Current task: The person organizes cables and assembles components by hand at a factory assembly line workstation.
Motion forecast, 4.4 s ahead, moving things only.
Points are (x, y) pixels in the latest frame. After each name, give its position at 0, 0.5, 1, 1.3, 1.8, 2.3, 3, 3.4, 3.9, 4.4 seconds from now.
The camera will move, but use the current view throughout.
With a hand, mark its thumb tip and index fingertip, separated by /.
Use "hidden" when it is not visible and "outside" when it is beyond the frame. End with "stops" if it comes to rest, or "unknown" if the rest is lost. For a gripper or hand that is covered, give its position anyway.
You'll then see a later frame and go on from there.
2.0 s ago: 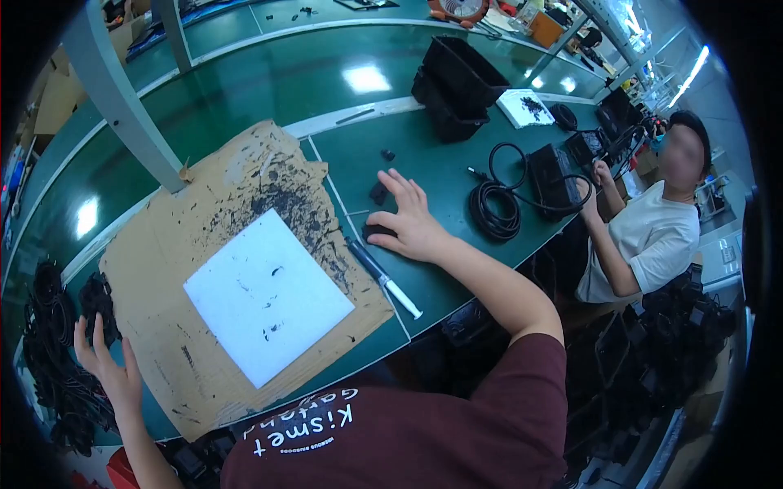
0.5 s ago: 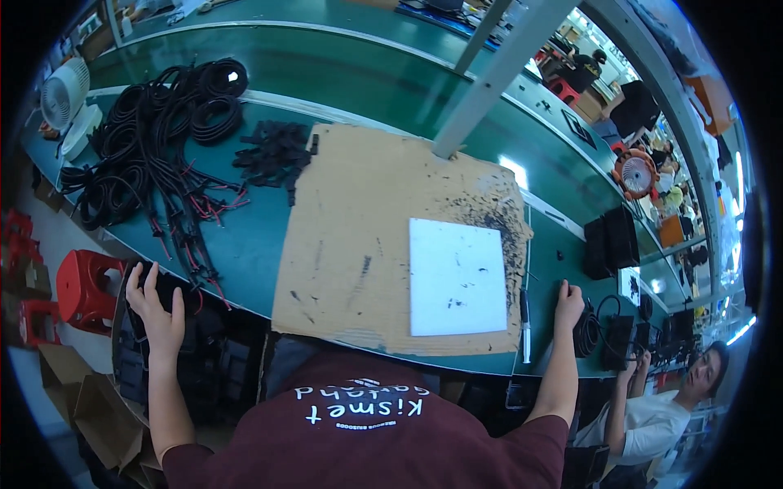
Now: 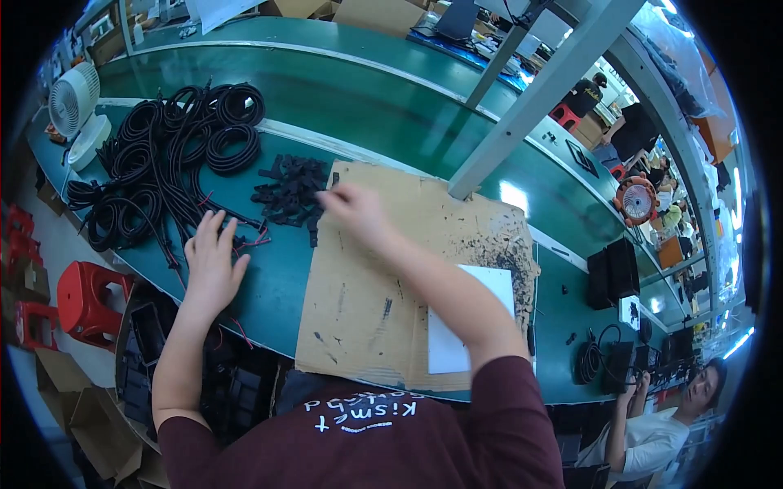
syringe of black glue: (531, 340) (531, 340) (531, 340) (531, 340) (531, 340) (531, 340) (531, 340) (531, 340) (530, 356) (548, 284)
small black pad: (571, 337) (571, 337) (571, 337) (569, 334) (479, 240) (280, 163) hidden hidden hidden hidden
left hand: (240, 260)/(231, 220) (275, 270)/(270, 227) (246, 271)/(238, 239) (291, 277)/(289, 241) (250, 308)/(238, 272) (170, 340)/(149, 318) (195, 322)/(172, 301) (187, 285)/(167, 266) (266, 270)/(253, 244) (332, 304)/(339, 276)
right hand: (321, 197)/(327, 199) (263, 190)/(277, 164) (570, 311)/(578, 305) (564, 335)/(567, 332) (474, 221)/(464, 224) (285, 166)/(290, 151) (367, 151)/(377, 124) (578, 278)/(580, 281) (524, 367)/(534, 364) (546, 292)/(549, 283)

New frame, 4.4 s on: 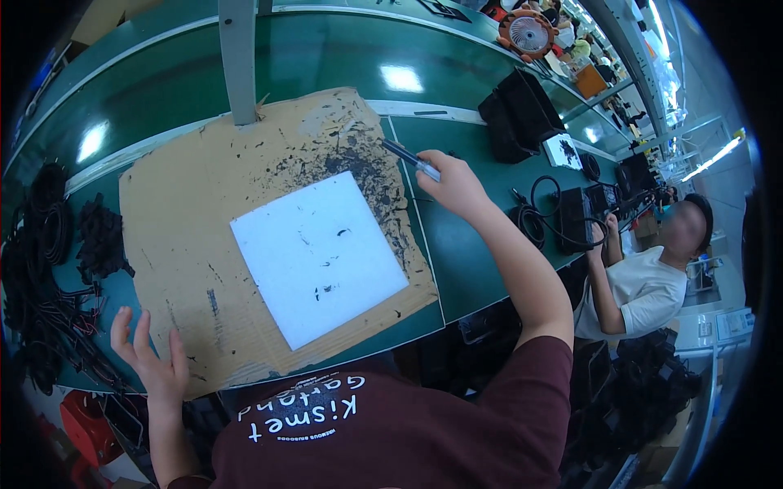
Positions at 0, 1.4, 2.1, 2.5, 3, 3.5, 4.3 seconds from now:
syringe of black glue: (416, 163) (396, 81) (334, 143) (391, 191) (220, 344) (132, 324) (141, 221)
cardboard box of black plastic housings: (153, 434) (153, 434) (169, 438) (171, 460) (168, 488) hidden hidden
left hand: (164, 334)/(141, 312) (198, 427)/(175, 419) (226, 379)/(219, 371) (243, 440)/(241, 439) (242, 362)/(254, 337) (155, 341)/(166, 325) (141, 251)/(152, 259)
right hand: (420, 173)/(422, 158) (418, 86)/(417, 84) (362, 153)/(350, 139) (408, 207)/(400, 195) (252, 369)/(243, 324) (450, 299)/(458, 287) (470, 286)/(473, 284)

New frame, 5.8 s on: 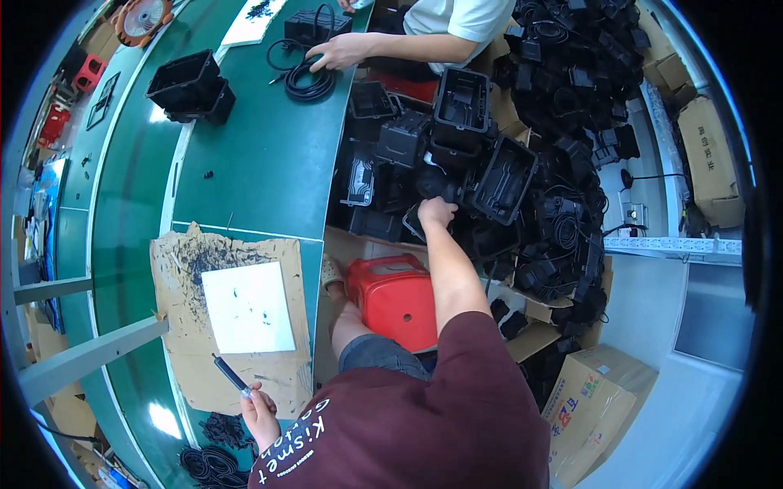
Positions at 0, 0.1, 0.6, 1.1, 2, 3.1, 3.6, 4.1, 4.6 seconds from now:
syringe of black glue: (237, 381) (236, 381) (233, 401) (229, 457) (251, 464) outside outside outside outside
black mesh waist bag: (432, 187) (428, 184) (429, 191) (433, 231) (431, 294) (176, 436) (141, 414) (144, 424) (189, 467)
left hand: (251, 390)/(258, 384) (250, 389)/(257, 383) (249, 407)/(254, 397) (241, 458)/(242, 448) (267, 467)/(266, 460) outside outside/(359, 488) outside outside
right hand: (430, 202)/(439, 201) (430, 194)/(434, 197) (437, 196)/(437, 196) (451, 223)/(452, 226) (479, 299)/(474, 301) (179, 456)/(181, 455) (136, 443)/(135, 431) (142, 438)/(144, 436) outside/(188, 488)

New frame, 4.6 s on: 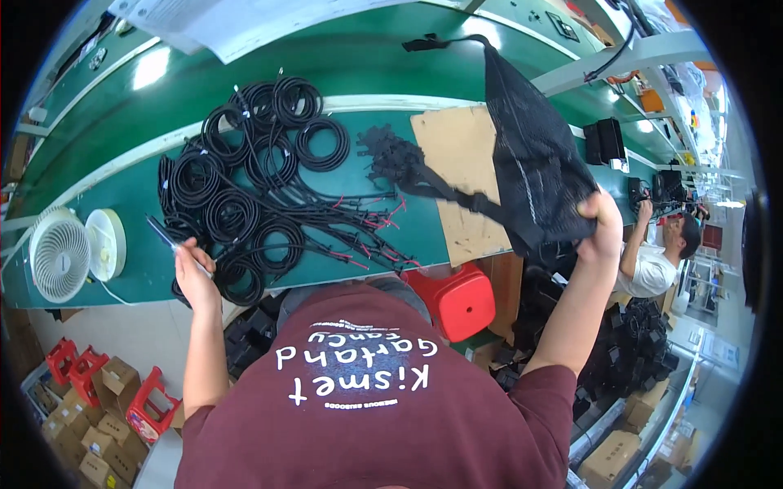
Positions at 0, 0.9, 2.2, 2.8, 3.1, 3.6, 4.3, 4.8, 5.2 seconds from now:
syringe of black glue: (170, 241) (160, 300) (141, 179) (240, 180) (241, 174) (224, 174) (226, 144) hidden hidden
black mesh waist bag: (538, 165) (495, 232) (247, 168) (256, 185) stops
cardboard box of black plastic housings: (251, 333) (251, 333) (251, 333) (251, 333) (251, 333) (280, 372) (277, 381) (282, 365) (278, 371)
left hand: (178, 246)/(194, 240) (175, 301)/(182, 291) (148, 197)/(159, 193) (239, 193)/(243, 187) (236, 188)/(239, 182) (224, 187)/(229, 178) (225, 164)/(232, 154) (202, 156)/(212, 144) (203, 155)/(209, 153)
right hand: (586, 199)/(570, 179) (532, 278)/(515, 251) (237, 223)/(248, 223) (239, 345)/(240, 341) (261, 376)/(260, 377) (259, 320)/(256, 324) (300, 342)/(301, 343) (316, 337)/(321, 342) (304, 338)/(310, 344)

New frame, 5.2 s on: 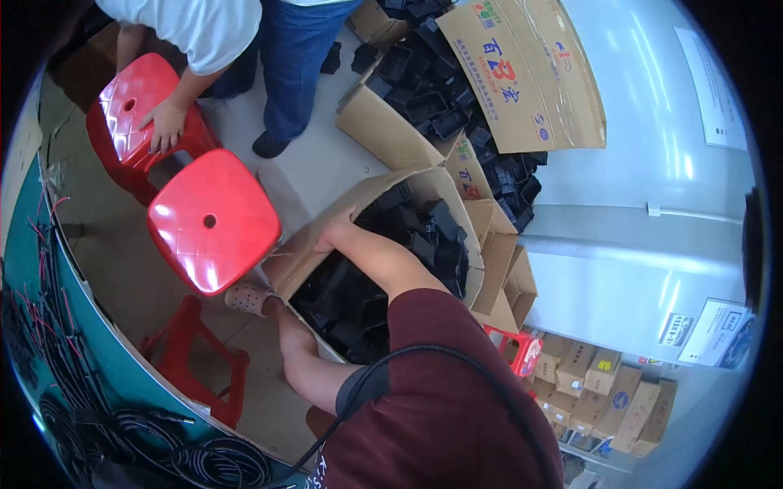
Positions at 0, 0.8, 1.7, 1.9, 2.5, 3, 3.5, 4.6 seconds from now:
syringe of black glue: hidden hidden outside outside outside (341, 460) (367, 447) (332, 428)
cardboard box of black plastic housings: (379, 271) (343, 277) (388, 311) (396, 289) (403, 246) (399, 243) (398, 240) (393, 276)
left hand: outside outside outside outside outside (339, 463)/(337, 466) (347, 458)/(346, 453) (326, 444)/(323, 448)
right hand: (316, 247)/(324, 230) (318, 237)/(327, 230) (382, 365)/(387, 360) (393, 369)/(391, 362) (382, 320)/(388, 308) (378, 315)/(382, 305) (386, 311)/(383, 302) (415, 348)/(409, 346)

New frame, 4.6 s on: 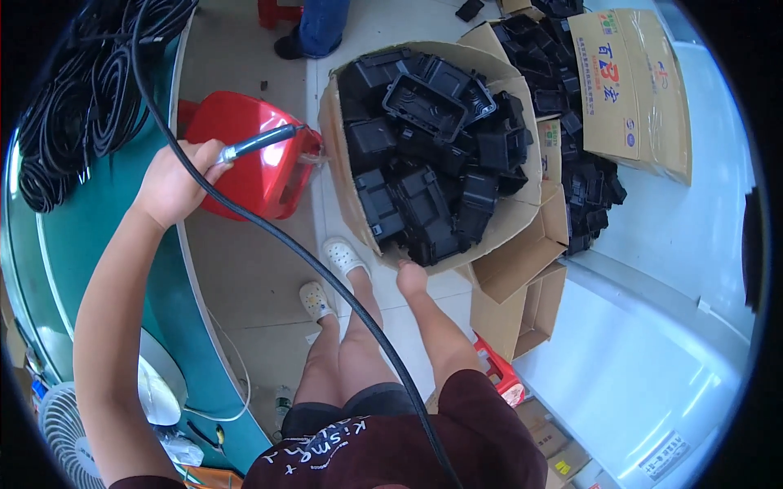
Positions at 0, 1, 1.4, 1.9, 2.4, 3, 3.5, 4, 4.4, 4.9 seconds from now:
syringe of black glue: (247, 147) (216, 150) (165, 156) hidden hidden (206, 149) (236, 172) (242, 179) (241, 180) (262, 151)
cardboard box of black plastic housings: (431, 153) (363, 203) (366, 205) (366, 205) (366, 205) (366, 205) (366, 205) (357, 187) (335, 236) (310, 222)
empty open cardboard box: (520, 248) (520, 248) (474, 252) (492, 291) (557, 361) (567, 323) (543, 271) hidden hidden hidden
left hand: (220, 163)/(213, 161) (194, 165)/(189, 159) (169, 160)/(171, 147) unknown
right hand: (403, 269)/(398, 264) (304, 347)/(296, 336) (454, 286)/(454, 280) (488, 339)/(493, 335) (565, 430)/(566, 433) (537, 354)/(548, 351) (469, 113)/(464, 119) (390, 118)/(381, 145) (358, 190)/(354, 198) (331, 264)/(334, 269)

